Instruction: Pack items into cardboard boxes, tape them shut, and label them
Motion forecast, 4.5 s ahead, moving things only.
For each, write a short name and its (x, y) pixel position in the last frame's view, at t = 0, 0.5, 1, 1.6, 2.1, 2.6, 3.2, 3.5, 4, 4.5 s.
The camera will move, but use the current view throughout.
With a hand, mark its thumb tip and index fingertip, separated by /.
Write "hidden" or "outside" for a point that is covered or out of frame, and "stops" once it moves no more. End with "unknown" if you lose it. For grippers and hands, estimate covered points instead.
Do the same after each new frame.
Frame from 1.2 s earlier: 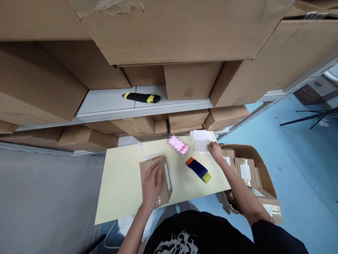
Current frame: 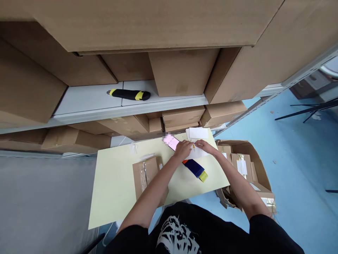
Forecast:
white shipping label: (196, 151) (198, 152) (196, 152) (189, 151) (133, 196) (138, 203) (140, 192) (142, 190) (144, 189) (145, 187)
left hand: (189, 149)/(193, 145) (194, 150)/(196, 148) (192, 149)/(197, 148) (182, 160)/(186, 160) (123, 193)/(124, 191) (134, 182)/(134, 182) (138, 174)/(139, 175) (139, 174)/(140, 174) (141, 179)/(135, 173) (146, 190)/(139, 181)
right hand: (195, 144)/(194, 146) (195, 146)/(196, 149) (196, 146)/(195, 149) (196, 141)/(198, 144) (191, 145)/(190, 143) (153, 186)/(157, 192) (152, 183)/(155, 188) (154, 181)/(156, 184) (157, 183)/(162, 178) (153, 188)/(164, 173)

